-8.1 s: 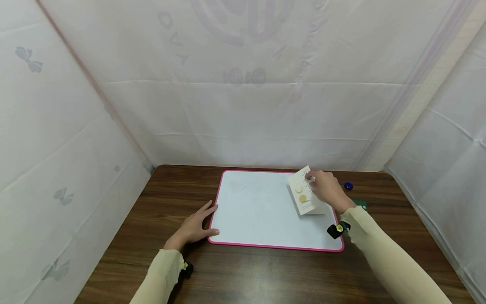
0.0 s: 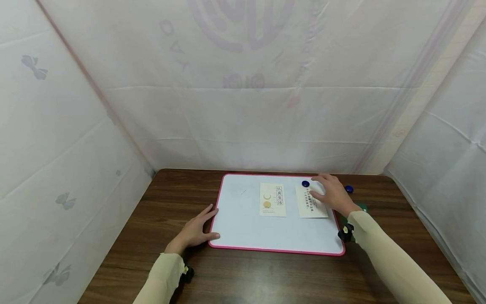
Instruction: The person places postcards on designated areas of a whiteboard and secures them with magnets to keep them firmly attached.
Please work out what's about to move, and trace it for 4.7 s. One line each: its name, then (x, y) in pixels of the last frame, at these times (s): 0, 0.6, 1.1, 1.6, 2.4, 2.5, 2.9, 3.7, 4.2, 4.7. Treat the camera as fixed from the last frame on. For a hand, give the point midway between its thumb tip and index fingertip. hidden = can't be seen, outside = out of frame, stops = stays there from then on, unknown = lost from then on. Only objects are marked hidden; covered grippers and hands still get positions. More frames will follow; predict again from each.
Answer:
right hand: (306, 187) (315, 188) (322, 188) (328, 189) stops

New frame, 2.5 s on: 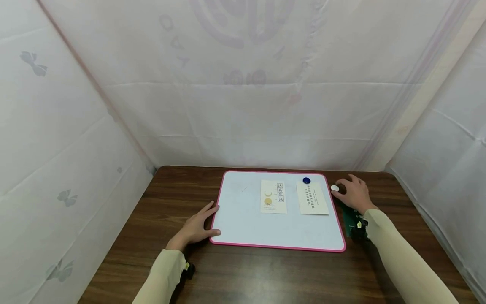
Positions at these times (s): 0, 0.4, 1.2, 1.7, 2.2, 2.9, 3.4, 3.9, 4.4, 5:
white round magnet: (335, 188) (335, 188) (335, 188) (335, 187) (335, 186) (334, 184) (331, 181) (327, 180) (323, 179) (317, 178)
right hand: (331, 189) (330, 189) (331, 189) (331, 189) (330, 187) (329, 185) (326, 183) (322, 182) (318, 180) (310, 179)

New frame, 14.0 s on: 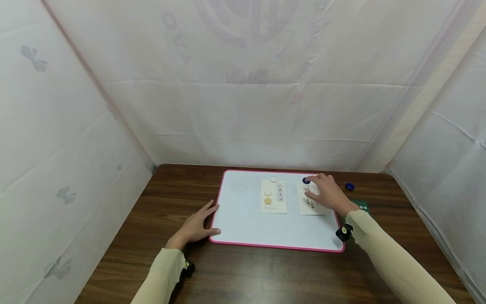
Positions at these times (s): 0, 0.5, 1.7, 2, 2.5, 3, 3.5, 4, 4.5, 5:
right hand: (300, 188) (309, 192) (338, 202) (340, 203) (345, 205) (352, 208) stops

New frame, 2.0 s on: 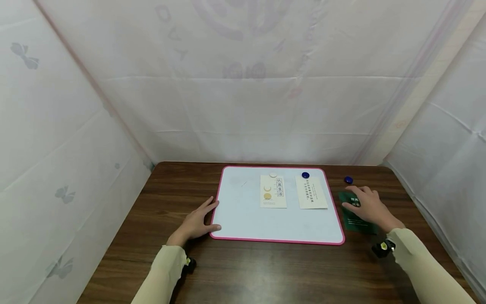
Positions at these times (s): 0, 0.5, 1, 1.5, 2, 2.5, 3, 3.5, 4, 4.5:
right hand: (339, 197) (344, 199) (351, 202) (351, 204) (351, 205) (351, 206) (351, 205) (353, 205) (361, 200) (358, 197)

